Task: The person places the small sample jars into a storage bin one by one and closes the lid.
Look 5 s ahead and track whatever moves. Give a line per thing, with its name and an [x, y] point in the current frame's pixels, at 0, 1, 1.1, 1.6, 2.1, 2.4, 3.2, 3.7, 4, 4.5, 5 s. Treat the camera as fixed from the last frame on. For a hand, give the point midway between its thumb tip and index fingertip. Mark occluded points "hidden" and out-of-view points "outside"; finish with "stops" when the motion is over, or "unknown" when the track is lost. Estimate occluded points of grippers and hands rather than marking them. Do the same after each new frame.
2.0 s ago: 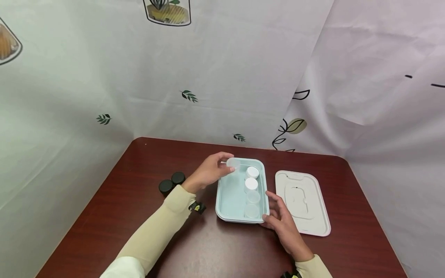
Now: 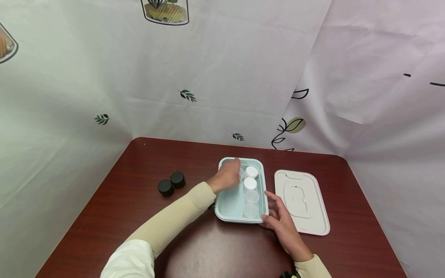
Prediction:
black sample jar: [165, 188] [165, 188] [165, 188] [165, 188] [167, 188] [166, 188] [165, 186] [164, 180] [165, 177] [185, 170] [213, 164]
left hand: [236, 171] [196, 154] [187, 156] [156, 167] [157, 182] [160, 186] [159, 186] [156, 180] [157, 176] [178, 169] [208, 163]

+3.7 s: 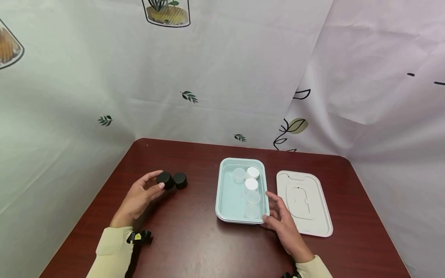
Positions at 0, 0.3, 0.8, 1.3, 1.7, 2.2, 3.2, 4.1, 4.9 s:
black sample jar: [165, 181] [166, 177] [186, 171] [215, 165] [229, 169] [238, 178] [239, 185] [239, 187] [237, 188]
left hand: [158, 180] [159, 177] [180, 169] [209, 164] [225, 168] [236, 177] [236, 186] [231, 189] [233, 176]

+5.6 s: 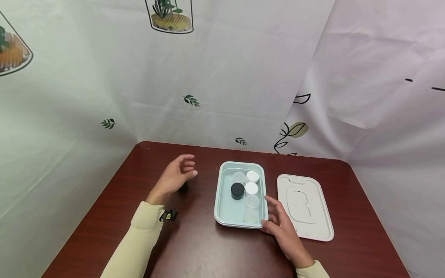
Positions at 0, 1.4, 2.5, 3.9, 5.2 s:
black sample jar: [183, 188] [181, 183] [199, 172] [240, 197] [241, 203]
left hand: [191, 165] [175, 182] [193, 172] [237, 199] [234, 206]

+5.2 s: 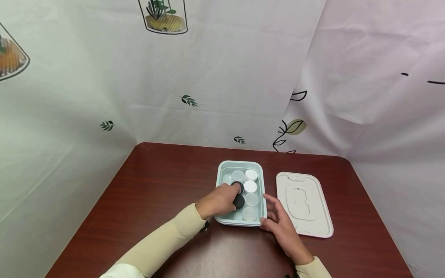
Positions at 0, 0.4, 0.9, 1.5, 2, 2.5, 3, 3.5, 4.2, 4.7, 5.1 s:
white storage bin lid: [305, 203] [305, 203] [305, 203] [305, 203] [305, 203] [305, 203] [304, 202] [305, 201] [312, 202] [316, 203] [303, 200]
left hand: [233, 205] [231, 203] [231, 203] [249, 187] [273, 196] [291, 210] [282, 213] [282, 213] [287, 215] [288, 214] [272, 211]
right hand: [260, 209] [260, 208] [260, 208] [273, 202] [301, 203] [333, 210] [336, 219] [334, 221] [341, 226] [347, 219] [334, 199]

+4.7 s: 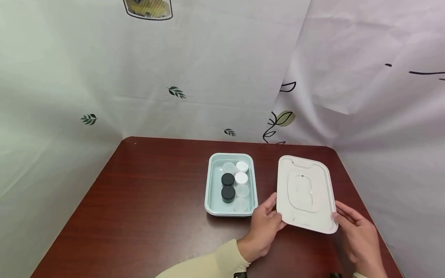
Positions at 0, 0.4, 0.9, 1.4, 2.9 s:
white storage bin lid: [305, 193] [293, 191] [270, 180] [251, 149] [230, 183]
left hand: [278, 205] [262, 203] [237, 191] [211, 158] [207, 178]
right hand: [333, 208] [321, 189] [300, 170] [278, 154] [243, 192]

